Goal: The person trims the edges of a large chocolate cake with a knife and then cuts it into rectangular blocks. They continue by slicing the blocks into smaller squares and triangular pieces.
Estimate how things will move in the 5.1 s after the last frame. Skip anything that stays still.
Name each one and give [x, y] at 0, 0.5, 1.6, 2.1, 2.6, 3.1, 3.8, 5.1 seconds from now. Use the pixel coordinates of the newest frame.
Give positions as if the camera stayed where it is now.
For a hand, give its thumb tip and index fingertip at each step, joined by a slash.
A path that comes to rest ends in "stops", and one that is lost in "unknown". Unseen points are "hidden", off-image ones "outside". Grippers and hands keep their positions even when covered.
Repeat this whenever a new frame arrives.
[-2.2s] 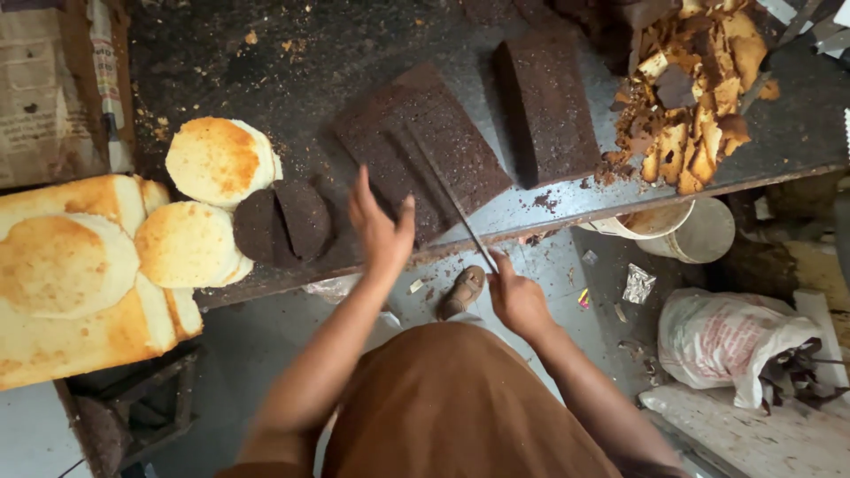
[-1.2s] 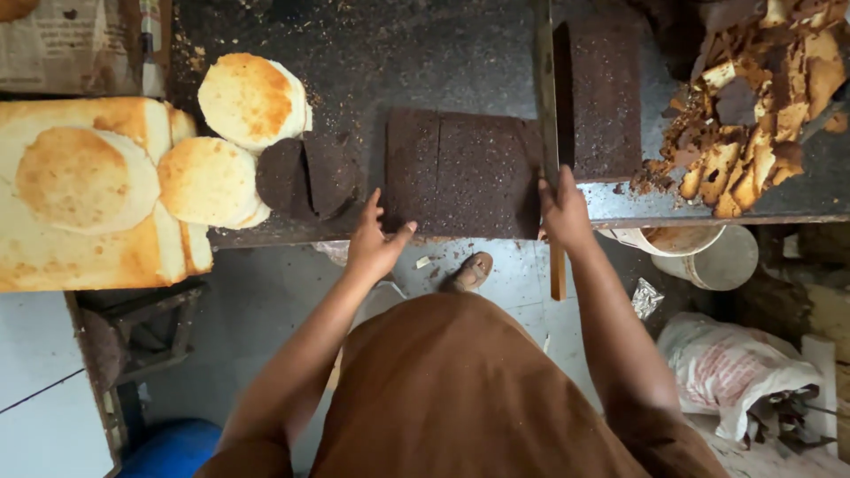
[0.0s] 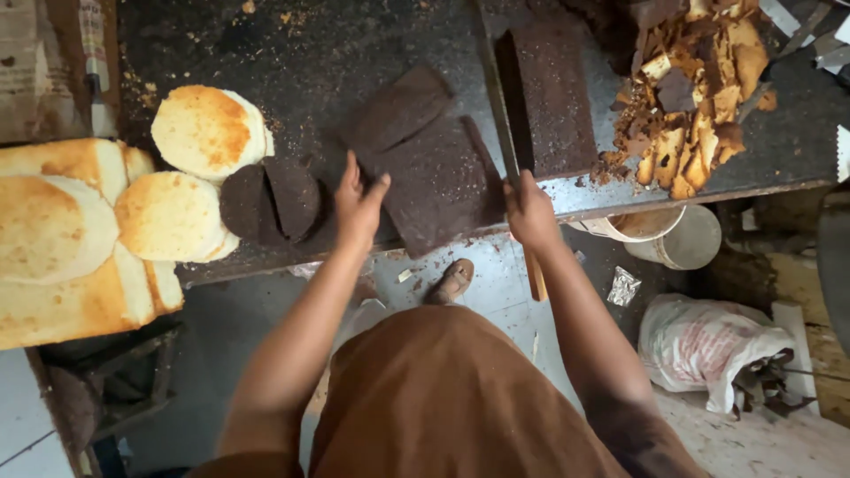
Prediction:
long knife with wooden handle: [506, 146] [458, 212] [426, 225] stops
large chocolate cake slab: [432, 179] [428, 173] [434, 160] stops
left hand: [387, 176]/[353, 149] [414, 233]/[367, 202] [412, 223]/[381, 200] [408, 221]/[379, 199] [404, 215]/[375, 197] [400, 210]/[376, 198] stops
right hand: [508, 186]/[514, 183] [474, 269]/[478, 227] [464, 294]/[451, 255] [465, 296]/[451, 254] [464, 298]/[449, 254] [457, 297]/[448, 255] [452, 295]/[449, 255] [460, 297]/[449, 256]

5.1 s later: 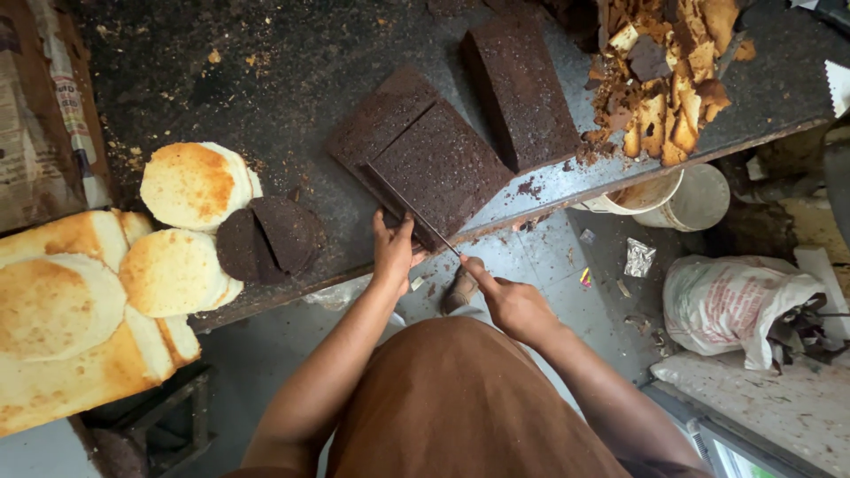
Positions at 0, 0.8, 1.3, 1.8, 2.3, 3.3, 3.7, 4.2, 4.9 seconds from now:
long knife with wooden handle: [433, 230] [433, 233] [428, 232] [450, 253] [434, 243] [525, 225] [546, 188] [532, 187] [523, 175]
large chocolate cake slab: [430, 166] [430, 166] [430, 166] [430, 166] [430, 166] [430, 166] [430, 166] [430, 166] [455, 154]
narrow chocolate cake offcut: hidden hidden hidden hidden [401, 214] [297, 18] [330, 67] [362, 54] [362, 77]
left hand: [409, 218]/[380, 211] [406, 216]/[382, 209] [402, 213]/[379, 207] [405, 216]/[377, 209] [401, 216]/[376, 207] [317, 29]/[253, 3] [327, 49]/[295, 50] [339, 29]/[331, 56] [426, 133]/[394, 110]
right hand: [485, 294]/[466, 257] [490, 297]/[468, 260] [490, 299]/[461, 257] [502, 312]/[475, 271] [481, 299]/[457, 265] [529, 278]/[543, 249] [541, 248]/[560, 216] [530, 243]/[547, 211] [523, 223]/[530, 221]

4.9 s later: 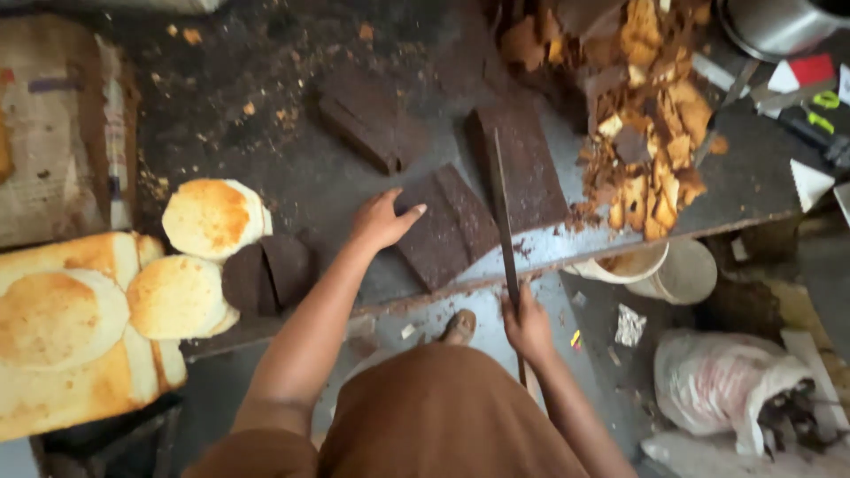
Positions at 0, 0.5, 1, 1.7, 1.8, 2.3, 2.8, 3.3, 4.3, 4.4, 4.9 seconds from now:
long knife with wooden handle: [507, 252] [505, 220] [475, 292] [479, 308] [466, 281] [527, 276] [577, 279] [562, 258] [537, 267] [518, 256] [563, 239]
large chocolate cake slab: [444, 228] [425, 262] [420, 267] stops
thick rectangular chocolate cake block: [519, 169] [519, 169] [519, 169] [519, 169] [519, 169] [519, 169] [519, 169] [519, 169] [519, 169] [519, 169] [555, 161]
thin chocolate cake strip: hidden hidden [464, 252] [464, 252] [464, 252] [488, 255] [490, 246] [314, 174] [354, 180] stops
left hand: [418, 208]/[392, 184] [411, 295]/[379, 262] [455, 266]/[439, 226] [460, 273]/[444, 234] [459, 274]/[444, 235] [456, 250]/[464, 215] [476, 222]/[486, 211] [336, 178]/[325, 177] [231, 408]/[234, 308] [282, 454]/[276, 360] [568, 466]/[541, 391]
right hand: [504, 298]/[512, 297] [501, 258]/[511, 248] [494, 337]/[491, 310] [496, 341]/[499, 331] [488, 328]/[492, 320] [532, 327]/[544, 324] [573, 325]/[580, 326] [554, 301]/[560, 304] [538, 311]/[537, 295] [532, 311]/[533, 297] [579, 280]/[583, 272]

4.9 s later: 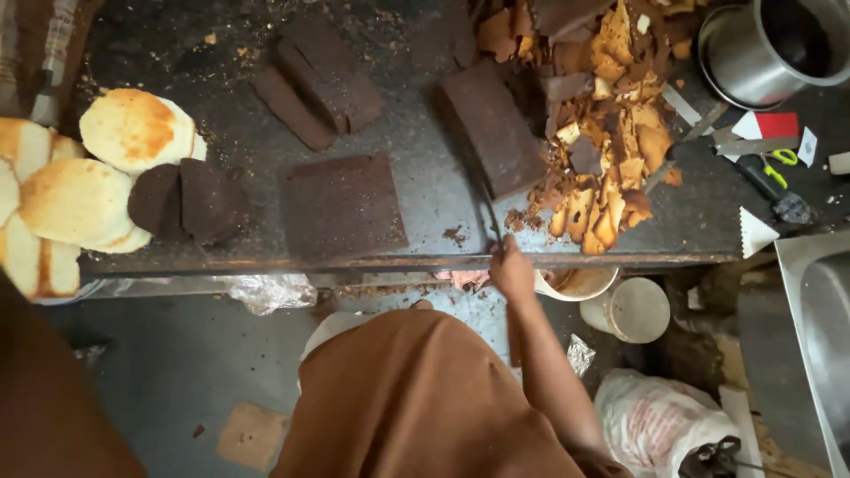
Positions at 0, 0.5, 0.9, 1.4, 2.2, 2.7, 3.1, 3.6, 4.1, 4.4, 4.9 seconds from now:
long knife with wooden handle: [486, 206] [447, 219] [450, 221] [465, 218] [426, 213] [426, 201] [448, 267] [434, 209] [423, 203] [432, 287] [440, 218]
large chocolate cake slab: [345, 206] [345, 206] [345, 206] [355, 199] [373, 208] [374, 195] [378, 206] [370, 197] [370, 202] [357, 197] [376, 202]
triangular chocolate cake piece: hidden hidden hidden hidden hidden [428, 192] [438, 192] [462, 160] stops
left hand: [262, 252]/[263, 191] [560, 476]/[579, 432] [429, 466]/[455, 440] [373, 168]/[347, 156] [419, 217]/[414, 173] [418, 211]/[414, 173] [391, 159]/[341, 133] [415, 215]/[413, 178] [416, 216]/[413, 178] [411, 210]/[397, 161] [411, 187]/[410, 162]
right hand: [494, 248]/[500, 242] [459, 249]/[465, 244] [455, 259]/[462, 257] [463, 271]/[471, 261] [431, 261]/[436, 249] [433, 246]/[438, 231] [451, 307]/[459, 302] [437, 263]/[443, 253] [433, 257]/[437, 240] [439, 335]/[445, 323] [443, 273]/[449, 259]

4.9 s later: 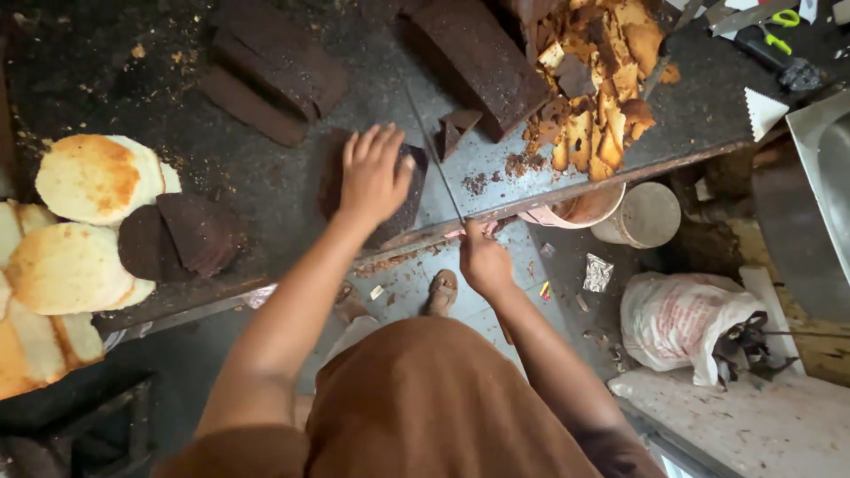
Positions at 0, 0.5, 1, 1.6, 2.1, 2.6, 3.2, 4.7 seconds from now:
long knife with wooden handle: [445, 183] [446, 215] [457, 235] [436, 191] [434, 208] [451, 241] [426, 210] [440, 199]
large chocolate cake slab: [375, 186] [365, 178] [372, 188] [380, 195] [368, 190] [375, 192] [358, 191] [374, 198]
triangular chocolate cake piece: hidden [418, 157] [423, 161] [435, 118] stops
left hand: [408, 160]/[399, 132] [417, 184]/[398, 144] [376, 143]/[313, 122] [430, 222]/[411, 175] [420, 201]/[407, 163] [424, 227]/[412, 167] [413, 229]/[399, 168] [410, 171]/[397, 151]
right hand: [464, 239]/[466, 224] [468, 259]/[471, 244] [474, 270]/[480, 262] [456, 245]/[459, 234] [453, 259]/[454, 237] [469, 285]/[474, 274] [445, 260]/[447, 231] [462, 244]/[466, 234]

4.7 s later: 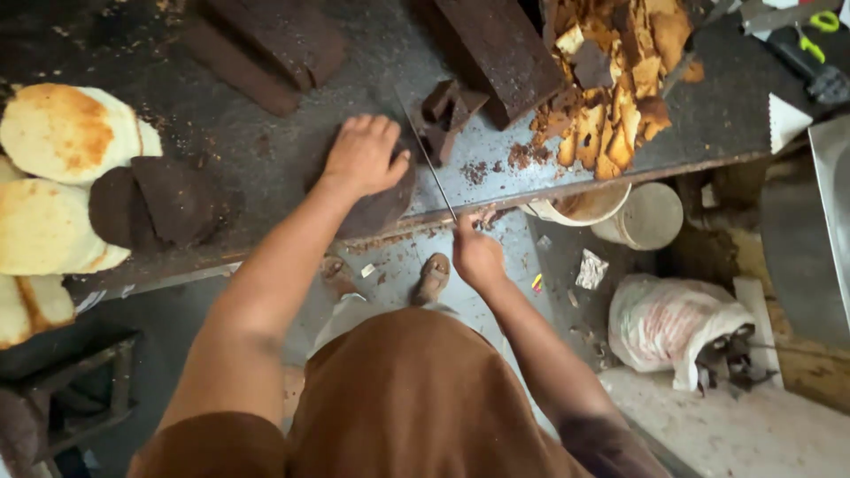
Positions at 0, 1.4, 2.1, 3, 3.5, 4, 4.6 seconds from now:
long knife with wooden handle: [438, 186] [425, 181] [451, 223] [450, 221] [461, 244] [443, 219] [412, 168]
left hand: [407, 156]/[395, 132] [402, 151]/[377, 139] [386, 149]/[358, 147] [396, 160]/[373, 144] [391, 155]/[349, 146] [390, 155]/[359, 142] [395, 156]/[364, 141]
right hand: [457, 234]/[462, 224] [449, 220]/[448, 207] [473, 268]/[472, 253] [473, 259]/[471, 244] [483, 279]/[485, 265] [467, 263]/[469, 250] [445, 218]/[444, 205]

